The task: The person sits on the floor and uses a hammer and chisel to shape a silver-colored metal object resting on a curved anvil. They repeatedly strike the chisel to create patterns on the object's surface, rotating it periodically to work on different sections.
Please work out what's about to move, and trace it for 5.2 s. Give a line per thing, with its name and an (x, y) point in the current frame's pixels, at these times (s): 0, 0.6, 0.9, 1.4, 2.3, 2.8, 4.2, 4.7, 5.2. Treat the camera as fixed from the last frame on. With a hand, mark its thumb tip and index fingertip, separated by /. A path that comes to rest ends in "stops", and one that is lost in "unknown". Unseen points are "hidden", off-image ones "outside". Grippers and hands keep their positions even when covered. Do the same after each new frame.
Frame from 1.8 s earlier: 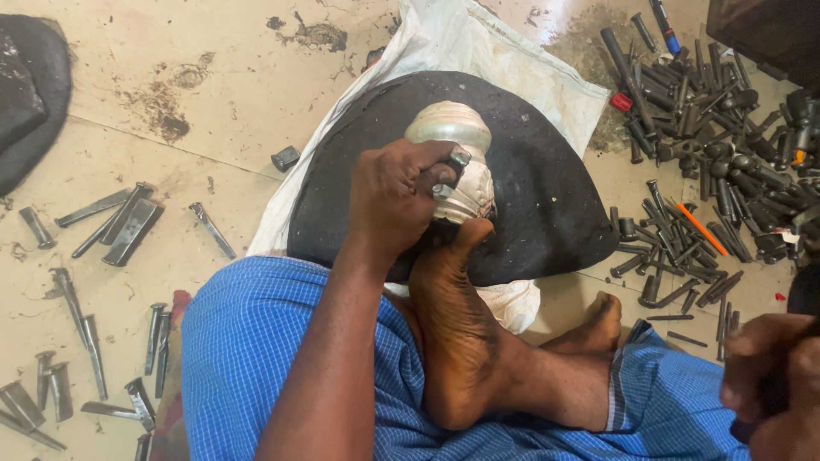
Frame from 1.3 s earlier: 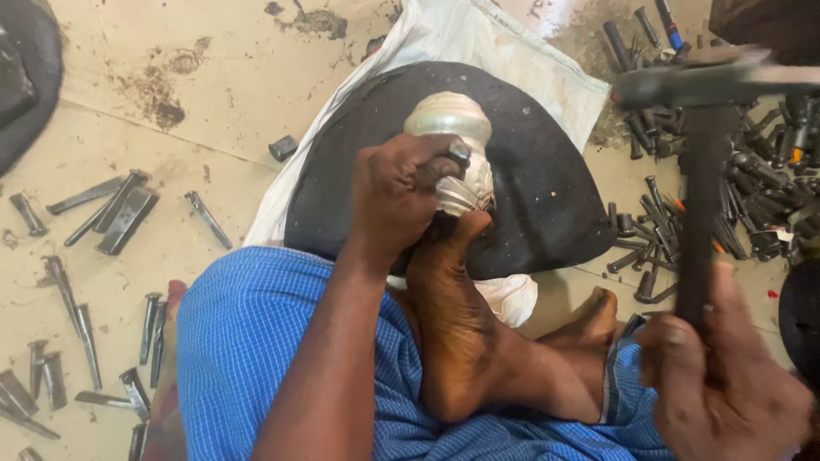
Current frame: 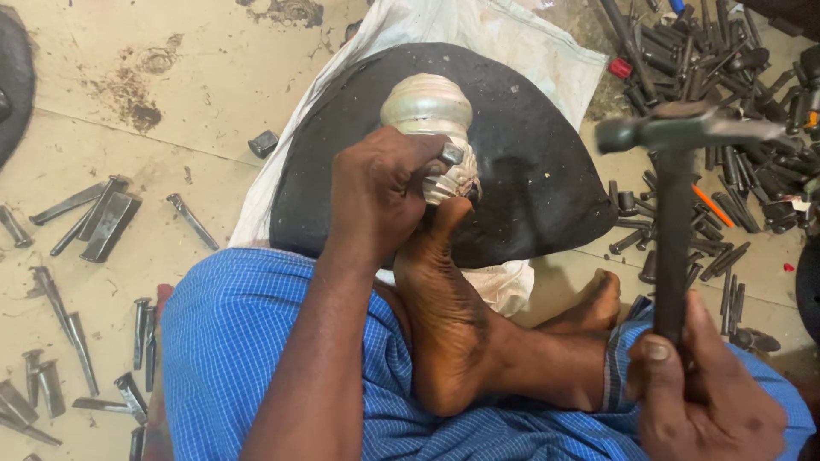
short steel chisel: (448, 158) (451, 161) (439, 147) (461, 168) (473, 173) (475, 175) (480, 181) stops
black-handled hammer: (674, 218) (658, 241) (650, 252) (770, 234) (690, 237) (695, 408) (765, 404) (720, 256) (661, 402)
left hand: (426, 161)/(446, 139) (431, 157)/(448, 144) (434, 141)/(441, 137) (435, 176)/(455, 153) (450, 188)/(468, 158) (465, 194)/(471, 163) (458, 200)/(477, 174) (456, 197)/(469, 170) (459, 201)/(476, 168)
right hand: (662, 339)/(691, 304) (648, 341)/(682, 296) (616, 337)/(653, 299) (705, 350)/(746, 305) (659, 339)/(703, 304) (717, 372)/(759, 334) (686, 349)/(716, 305) (656, 346)/(661, 314) (709, 363)/(736, 320)

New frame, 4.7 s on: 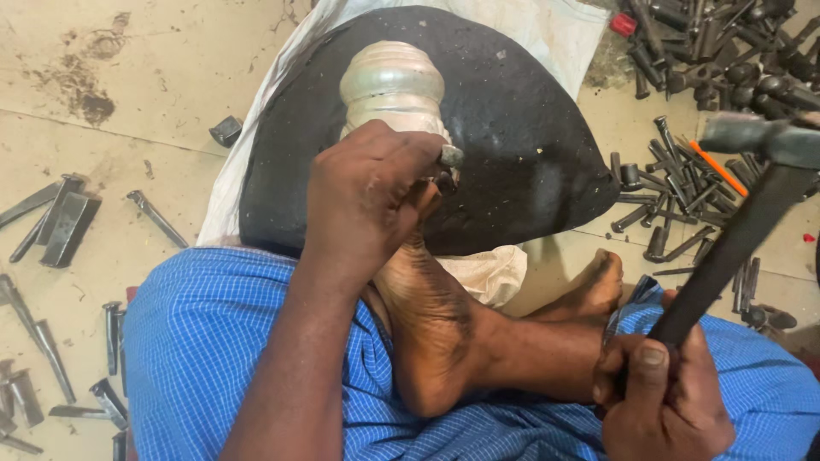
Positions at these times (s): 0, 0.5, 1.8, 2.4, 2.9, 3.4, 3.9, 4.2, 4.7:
silver ornamental metal piece: (397, 108) (397, 108) (397, 108) (397, 108) (399, 111) (469, 124) (471, 198) (462, 195) (497, 200)
short steel chisel: (448, 158) (454, 160) (460, 164) (303, 126) (291, 83) outside (426, 77) (375, 100) (425, 84)
black-handled hammer: (737, 237) (662, 409) hidden (612, 86) outside (577, 68) (526, 154) (537, 145) (555, 195)
left hand: (429, 180)/(439, 149) (433, 185)/(447, 146) (431, 188)/(455, 148) (317, 124)/(328, 118) (301, 77)/(313, 68) outside (420, 74)/(404, 76) (384, 103)/(381, 104) (450, 104)/(451, 78)
right hand: (660, 340)/(667, 303) (720, 365)/(754, 315) (644, 336)/(682, 284) (584, 179)/(580, 183) (414, 33)/(424, 37) (545, 137)/(540, 126) (492, 213)/(496, 210) (490, 219)/(509, 206) (538, 276)/(539, 256)

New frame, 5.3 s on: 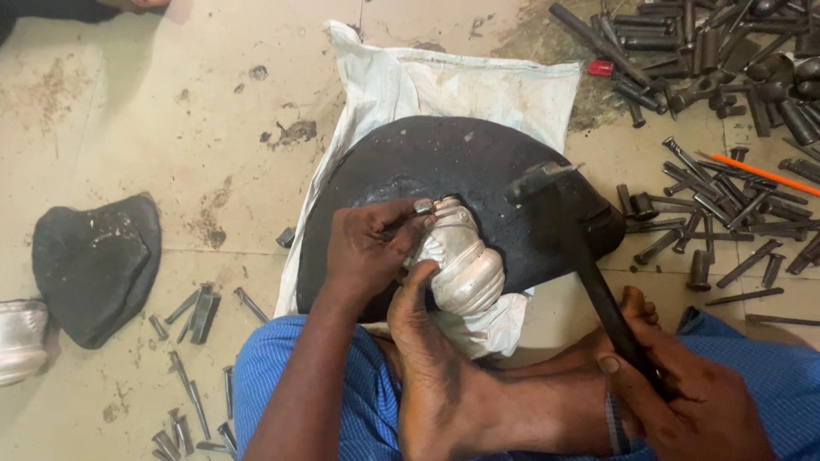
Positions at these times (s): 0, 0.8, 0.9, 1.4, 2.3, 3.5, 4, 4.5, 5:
short steel chisel: (420, 211) (434, 211) (436, 213) (431, 213) (428, 215) stops
black-handled hammer: (592, 275) (753, 203) (717, 212) (612, 240) (770, 416) outside (516, 255) (677, 211) (531, 233)
right hand: (612, 366)/(616, 328) (666, 345)/(694, 275) (623, 338)/(645, 269) (649, 357)/(662, 301) (684, 341)/(710, 295) (754, 349)/(773, 306) (596, 327)/(589, 269) (680, 339)/(709, 276) (582, 312)/(580, 258)

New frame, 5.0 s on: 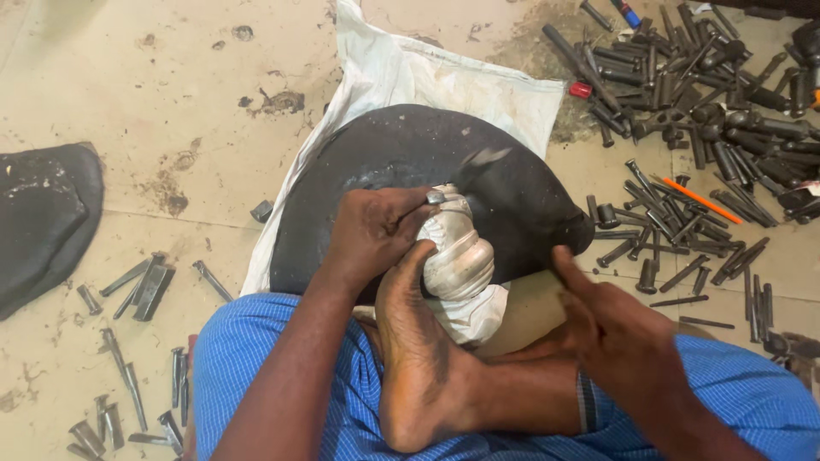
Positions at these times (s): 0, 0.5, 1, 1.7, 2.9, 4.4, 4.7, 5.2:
short steel chisel: (433, 200) (437, 196) (419, 184) (439, 191) (452, 193) (473, 195) (475, 195) (484, 197)
black-handled hammer: (532, 218) (574, 217) (589, 234) (778, 246) (538, 230) (546, 247) (545, 251) (575, 233)
left hand: (433, 212)/(431, 193) (432, 212)/(434, 193) (421, 200)/(423, 185) (444, 205)/(439, 189) (451, 210)/(450, 191) (466, 211)/(468, 194) (467, 209)/(465, 199) (466, 208)/(471, 201)
right hand: (570, 291)/(574, 242) (601, 308)/(615, 262) (598, 321)/(615, 272) (708, 297)/(683, 305) (573, 311)/(577, 264) (588, 326)/(601, 286) (577, 333)/(588, 291) (587, 332)/(605, 291)

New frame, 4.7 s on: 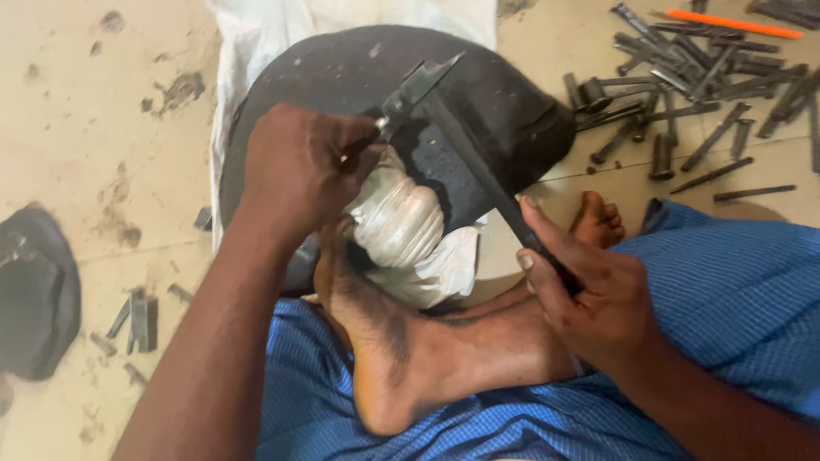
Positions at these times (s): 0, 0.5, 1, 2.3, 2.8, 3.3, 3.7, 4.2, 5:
short steel chisel: (382, 127) (396, 125) (407, 125) (318, 99) (345, 130) (350, 139) (359, 139) (366, 138) (356, 125)
black-handled hammer: (480, 173) (516, 136) (537, 140) (531, 147) (558, 83) (585, 89) (542, 129) (494, 174) (549, 171)
left hand: (378, 149)/(373, 135) (378, 146)/(381, 136) (393, 142)/(393, 127) (333, 124)/(325, 124) (347, 152)/(341, 149) (349, 158)/(345, 142) (354, 160)/(351, 147) (363, 157)/(361, 137) (360, 148)/(358, 124)
right hand: (542, 263)/(543, 210) (557, 258)/(569, 202) (561, 249)/(568, 190) (554, 244)/(558, 185) (603, 245)/(611, 177) (608, 259)/(625, 193) (535, 246)/(540, 179) (525, 252)/(535, 200) (563, 293)/(585, 231)

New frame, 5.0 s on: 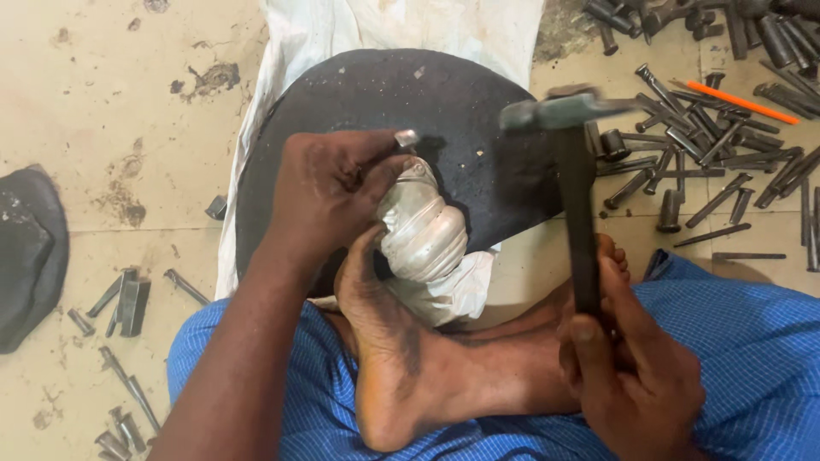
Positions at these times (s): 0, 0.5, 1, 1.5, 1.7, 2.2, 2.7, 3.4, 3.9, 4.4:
short steel chisel: (404, 141) (422, 158) (379, 140) (395, 155) (388, 150) (406, 156) (420, 152) (430, 155) (435, 153) (441, 157)
black-handled hammer: (578, 211) (727, 210) (550, 218) (535, 199) (528, 191) (495, 205) (705, 165) (525, 212) (686, 213) (546, 205)
left hand: (404, 163)/(405, 140) (413, 174)/(409, 161) (391, 157)/(384, 136) (392, 175)/(390, 153) (388, 169)/(387, 147) (399, 176)/(401, 155) (417, 170)/(408, 159) (422, 174)/(418, 162) (432, 170)/(424, 160) (430, 176)/(432, 160)
right hand: (578, 330)/(607, 273) (637, 304)/(657, 254) (564, 327)/(590, 274) (634, 290)/(662, 245) (565, 293)/(578, 248) (537, 284)/(545, 232) (603, 293)/(633, 235) (549, 315)/(567, 262) (596, 302)/(632, 246) (557, 309)/(576, 259)

